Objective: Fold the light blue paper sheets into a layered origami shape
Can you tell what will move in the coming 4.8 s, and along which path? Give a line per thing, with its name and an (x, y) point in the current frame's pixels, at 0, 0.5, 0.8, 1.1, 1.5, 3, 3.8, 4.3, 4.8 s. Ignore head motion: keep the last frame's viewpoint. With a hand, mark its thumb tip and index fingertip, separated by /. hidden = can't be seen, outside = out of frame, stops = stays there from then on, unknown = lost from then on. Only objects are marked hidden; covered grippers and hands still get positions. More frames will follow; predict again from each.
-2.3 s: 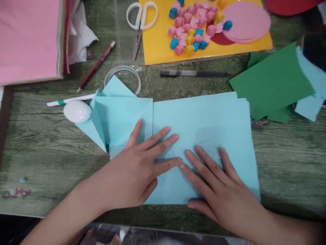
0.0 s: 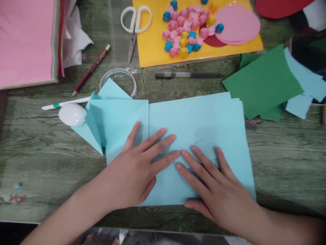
left hand: (152, 169)/(180, 155) (153, 167)/(179, 152) (162, 174)/(177, 157) (165, 180)/(181, 159) (166, 184)/(184, 161) (157, 189)/(184, 169) (150, 185)/(182, 169) stops
right hand: (184, 197)/(177, 167) (184, 199)/(177, 167) (182, 201)/(176, 166) (183, 199)/(176, 166) (182, 202)/(177, 166) (188, 193)/(184, 160) (186, 193)/(180, 161) stops

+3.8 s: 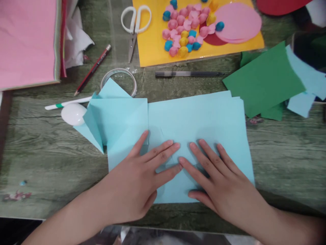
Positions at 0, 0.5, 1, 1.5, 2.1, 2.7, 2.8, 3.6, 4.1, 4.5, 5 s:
left hand: (150, 183)/(182, 167) (152, 184)/(184, 168) (149, 183)/(183, 169) (158, 186)/(183, 167) (162, 174)/(179, 163) (165, 182)/(182, 168) (165, 183)/(182, 169) (162, 185)/(182, 173) (160, 172)/(174, 172) (158, 157)/(171, 146) (156, 159)/(176, 151)

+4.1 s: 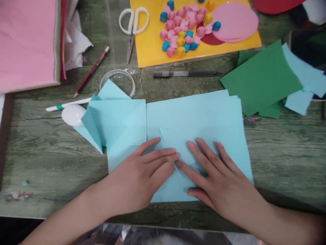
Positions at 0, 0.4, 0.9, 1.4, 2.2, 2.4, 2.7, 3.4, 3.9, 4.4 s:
left hand: (159, 171)/(173, 171) (157, 156)/(170, 146) (154, 158)/(174, 150) (154, 162)/(176, 153) (152, 160)/(174, 148) (153, 162)/(173, 153) (155, 165)/(175, 155) (165, 176)/(178, 162) (167, 184)/(182, 165) (164, 185)/(182, 168)
right hand: (185, 191)/(177, 163) (185, 193)/(177, 164) (186, 195)/(177, 165) (186, 195)/(177, 164) (187, 196)/(178, 165) (187, 194)/(177, 164) (187, 195)/(177, 164) (186, 195)/(177, 162) (194, 183)/(186, 158) (208, 184)/(187, 165)

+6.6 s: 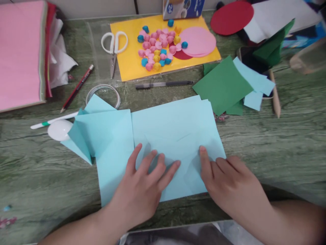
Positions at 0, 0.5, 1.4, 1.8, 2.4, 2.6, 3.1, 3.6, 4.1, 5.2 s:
small folded light blue origami paper: (172, 154) (172, 154) (172, 154) (172, 154) (172, 154) (172, 154) (175, 147) (169, 152) (169, 159) (163, 152)
left hand: (162, 183)/(178, 163) (161, 186)/(172, 167) (154, 188)/(167, 165) (154, 186)/(166, 164) (154, 181)/(165, 165) (154, 180)/(165, 166) (162, 172)/(165, 164) (162, 168)/(166, 163) (165, 169)/(166, 161) (164, 138)/(163, 140)
right hand: (215, 166)/(202, 150) (215, 166)/(202, 149) (194, 171)/(175, 156) (195, 171)/(175, 156) (215, 166)/(190, 148) (222, 162)/(197, 144) (207, 144)/(206, 142) (193, 160)/(177, 154) (186, 168)/(168, 161) (170, 135)/(176, 136)

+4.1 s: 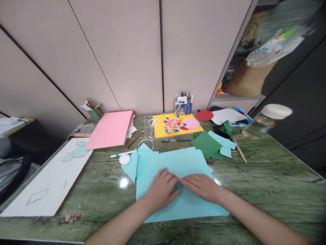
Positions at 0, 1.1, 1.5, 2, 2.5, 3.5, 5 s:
small folded light blue origami paper: (181, 181) (177, 174) (177, 177) (176, 176) (177, 177) (179, 184) (179, 176)
left hand: (179, 189)/(179, 183) (178, 163)/(177, 165) (177, 165)/(178, 169) (176, 164)/(176, 168) (177, 166)/(177, 169) (180, 171)/(181, 173) (177, 166)/(175, 168)
right hand: (191, 186)/(180, 181) (181, 162)/(184, 166) (183, 165)/(187, 169) (186, 165)/(191, 170) (186, 165)/(190, 170) (183, 170)/(183, 172) (185, 164)/(187, 167)

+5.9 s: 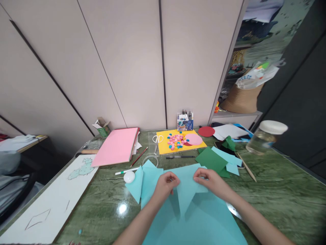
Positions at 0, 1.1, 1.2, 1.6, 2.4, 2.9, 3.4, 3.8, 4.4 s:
small folded light blue origami paper: (186, 191) (186, 194) (186, 194) (183, 194) (185, 198) (185, 195) (186, 195) (186, 197) (186, 198)
left hand: (181, 179)/(180, 178) (182, 182)/(180, 185) (183, 183)/(181, 185) (183, 183)/(182, 186) (184, 184)/(184, 187) (184, 187)/(185, 182) (184, 183)/(183, 183) (185, 184)/(185, 186) (184, 185)/(185, 187)
right hand: (193, 178)/(195, 182) (191, 179)/(194, 183) (192, 179)/(195, 184) (191, 179)/(192, 183) (189, 183)/(189, 186) (190, 182)/(191, 185) (190, 183)/(192, 188) (189, 185)/(190, 188) (189, 187)/(190, 190)

